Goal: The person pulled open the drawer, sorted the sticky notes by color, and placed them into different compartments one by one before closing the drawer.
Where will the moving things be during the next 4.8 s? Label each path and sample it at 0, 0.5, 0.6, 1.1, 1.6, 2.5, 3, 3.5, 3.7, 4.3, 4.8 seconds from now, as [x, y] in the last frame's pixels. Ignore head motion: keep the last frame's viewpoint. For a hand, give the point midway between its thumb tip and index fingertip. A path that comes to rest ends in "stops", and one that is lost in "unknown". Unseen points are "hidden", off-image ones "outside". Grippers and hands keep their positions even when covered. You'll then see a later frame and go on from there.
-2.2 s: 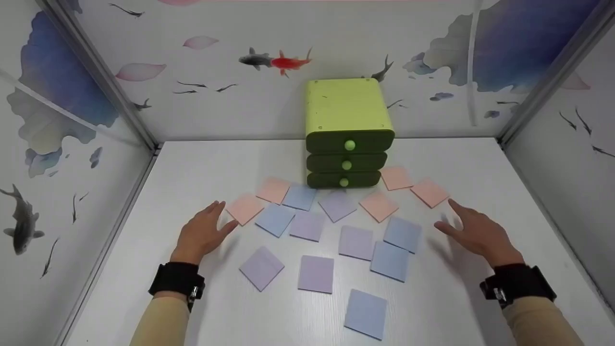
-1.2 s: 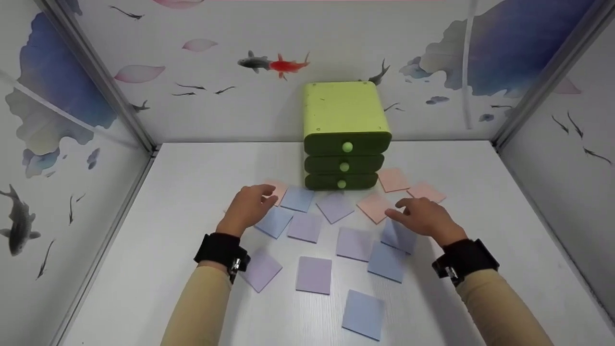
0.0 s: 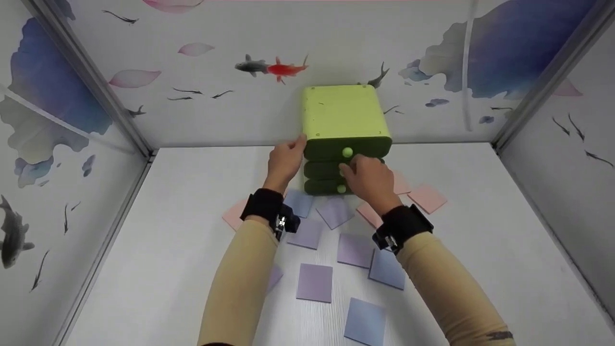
dark green drawer with knob: [347, 148] [347, 147] [347, 148] [347, 151] [349, 159] [350, 169] stops
right hand: [350, 172] [352, 162] [352, 161] [352, 166] [354, 176] [359, 199] [360, 206] [360, 206] [358, 206] [374, 229] [386, 248]

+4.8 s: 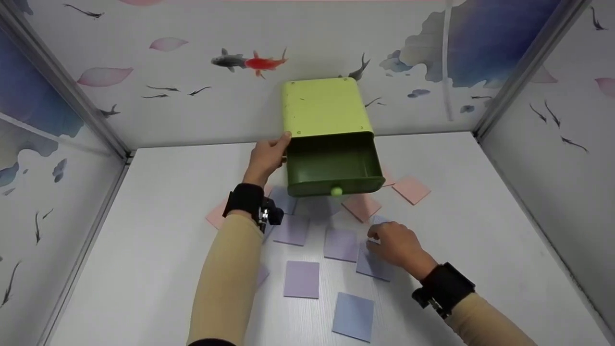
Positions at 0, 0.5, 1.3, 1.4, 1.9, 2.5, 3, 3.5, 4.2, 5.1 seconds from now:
blue sticky note pad: [374, 262] [374, 262] [373, 260] [373, 260] [372, 260] [373, 261] [373, 260] [375, 250] [377, 220] [362, 154]
right hand: [372, 241] [376, 253] [371, 259] [371, 259] [371, 259] [370, 251] [370, 244] [373, 235] [370, 203] [359, 134]

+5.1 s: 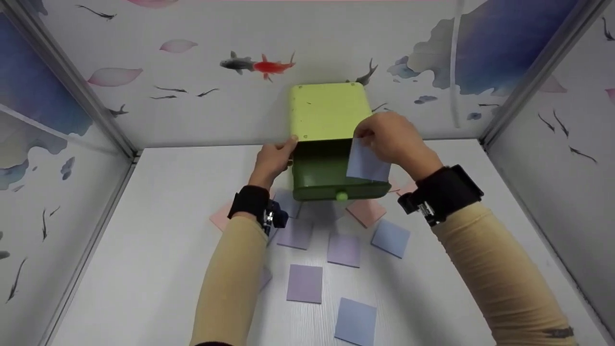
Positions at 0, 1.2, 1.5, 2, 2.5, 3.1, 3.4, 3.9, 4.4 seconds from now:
blue sticky note pad: [369, 160] [359, 173] stops
left hand: [300, 148] [301, 147] [300, 146] [300, 147] [300, 147] [300, 147] [301, 148] [301, 135] [304, 140]
right hand: [366, 140] [352, 165] [351, 165] [350, 167] [356, 165] [370, 165] [384, 165] [405, 169] [404, 213]

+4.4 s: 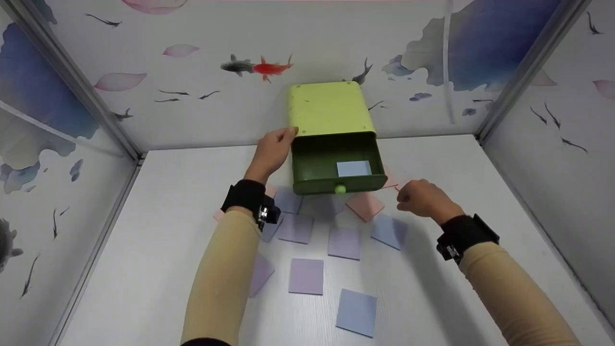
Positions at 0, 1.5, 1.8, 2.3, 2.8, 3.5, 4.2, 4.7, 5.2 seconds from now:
blue sticky note pad: [389, 231] [388, 232] [389, 234] [389, 235] [396, 229] [405, 216] [413, 201] [410, 180] [377, 157]
right hand: [402, 205] [389, 229] [392, 229] [392, 221] [396, 215] [404, 203] [409, 187] [405, 167] [373, 146]

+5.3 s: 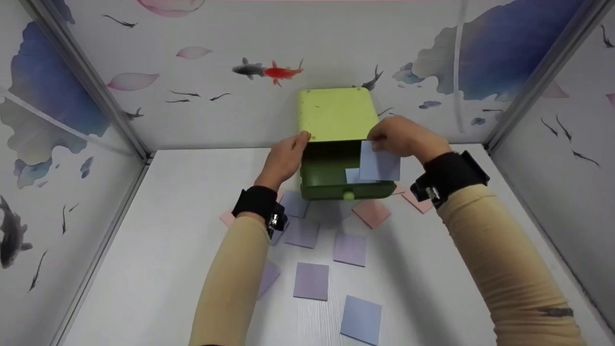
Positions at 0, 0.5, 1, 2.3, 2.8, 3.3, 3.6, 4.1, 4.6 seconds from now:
blue sticky note pad: [380, 161] [362, 167] [362, 173] stops
right hand: [376, 147] [362, 155] [364, 169] [365, 171] [365, 168] [366, 173] [361, 181] [349, 205] [343, 245]

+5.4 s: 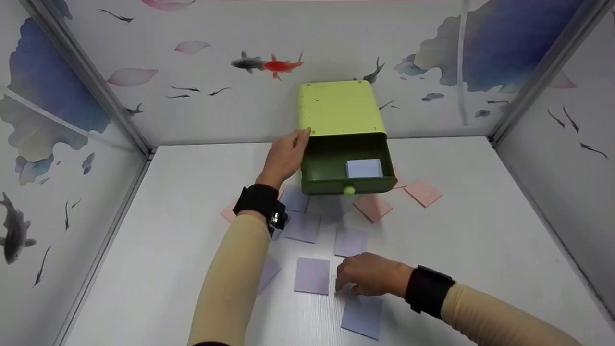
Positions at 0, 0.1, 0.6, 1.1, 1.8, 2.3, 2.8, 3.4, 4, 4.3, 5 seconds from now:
blue sticky note pad: [362, 315] [362, 315] [362, 316] [364, 316] [365, 316] [364, 309] [361, 294] [363, 278] [363, 253] [364, 237] [367, 186]
right hand: [348, 292] [347, 298] [354, 309] [356, 306] [355, 304] [351, 297] [353, 280] [353, 264] [353, 239] [352, 222] [358, 171]

